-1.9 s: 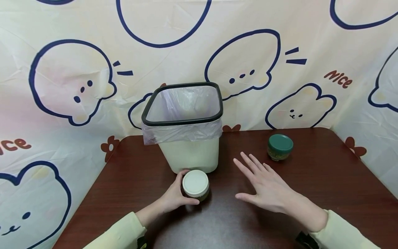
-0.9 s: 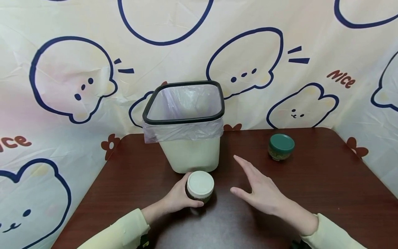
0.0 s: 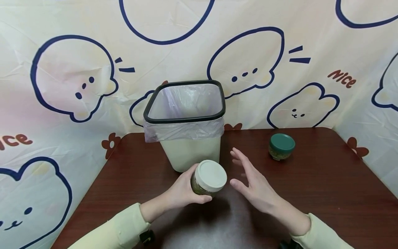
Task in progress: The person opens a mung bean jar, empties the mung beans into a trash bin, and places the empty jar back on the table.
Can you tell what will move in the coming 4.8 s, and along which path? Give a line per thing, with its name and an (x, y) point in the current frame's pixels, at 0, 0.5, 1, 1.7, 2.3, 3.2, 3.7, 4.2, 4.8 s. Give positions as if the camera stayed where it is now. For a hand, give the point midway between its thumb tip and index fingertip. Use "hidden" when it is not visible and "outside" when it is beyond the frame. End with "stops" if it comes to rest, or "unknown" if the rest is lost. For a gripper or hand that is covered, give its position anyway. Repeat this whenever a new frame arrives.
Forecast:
clear jar of mung beans: (205, 182) (208, 180) (212, 176) (214, 175) (216, 178) (218, 179) (219, 174) (218, 179) (218, 176)
white jar lid: (211, 175) (216, 173) (221, 170) (224, 171) (227, 173) (229, 174) (228, 170) (229, 175) (228, 171)
left hand: (206, 181) (210, 180) (213, 177) (216, 178) (220, 182) (221, 181) (219, 175) (220, 182) (219, 178)
right hand: (227, 164) (219, 163) (216, 168) (217, 170) (219, 173) (222, 172) (221, 167) (221, 174) (222, 166)

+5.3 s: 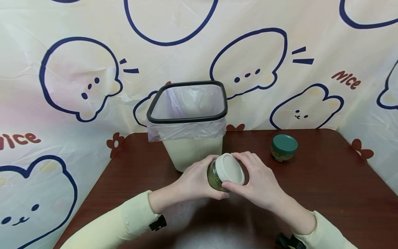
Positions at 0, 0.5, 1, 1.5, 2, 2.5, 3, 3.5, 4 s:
right hand: (222, 169) (222, 173) (223, 167) (222, 171) (221, 178) (222, 170) (222, 171) (221, 176) (222, 165)

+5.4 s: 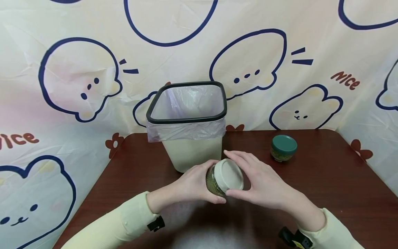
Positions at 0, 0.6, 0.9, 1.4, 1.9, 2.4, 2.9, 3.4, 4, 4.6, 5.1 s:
clear jar of mung beans: (219, 179) (220, 180) (220, 180) (219, 179) (219, 178) (218, 177) (217, 177) (217, 177) (216, 176) (214, 175) (212, 175)
white jar lid: (229, 176) (231, 177) (231, 177) (230, 178) (232, 176) (244, 158) (247, 155) (248, 166) stops
left hand: (219, 181) (221, 182) (221, 182) (220, 181) (219, 180) (216, 180) (215, 180) (215, 180) (214, 179) (213, 178) (210, 177)
right hand: (221, 172) (221, 171) (220, 172) (221, 176) (224, 176) (237, 158) (241, 153) (241, 164) (240, 165) (236, 143) (227, 107)

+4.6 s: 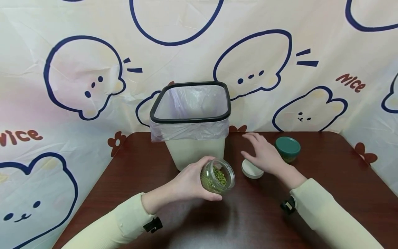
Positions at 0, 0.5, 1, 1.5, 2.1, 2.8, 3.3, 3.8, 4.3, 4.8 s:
clear jar of mung beans: (217, 176) (215, 175) (200, 172) (188, 169) (168, 160) (138, 129) (134, 107) (149, 86) (167, 75) (173, 73)
left hand: (215, 178) (213, 177) (200, 173) (188, 170) (169, 159) (139, 131) (137, 109) (151, 89) (167, 79) (171, 77)
right hand: (238, 144) (231, 108) (209, 120) (208, 124) stops

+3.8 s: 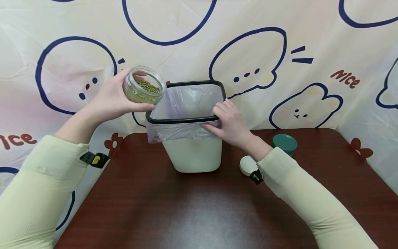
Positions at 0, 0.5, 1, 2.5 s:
clear jar of mung beans: (144, 86) (162, 75) (168, 73) (173, 75)
left hand: (146, 90) (162, 79) (166, 77) (169, 78)

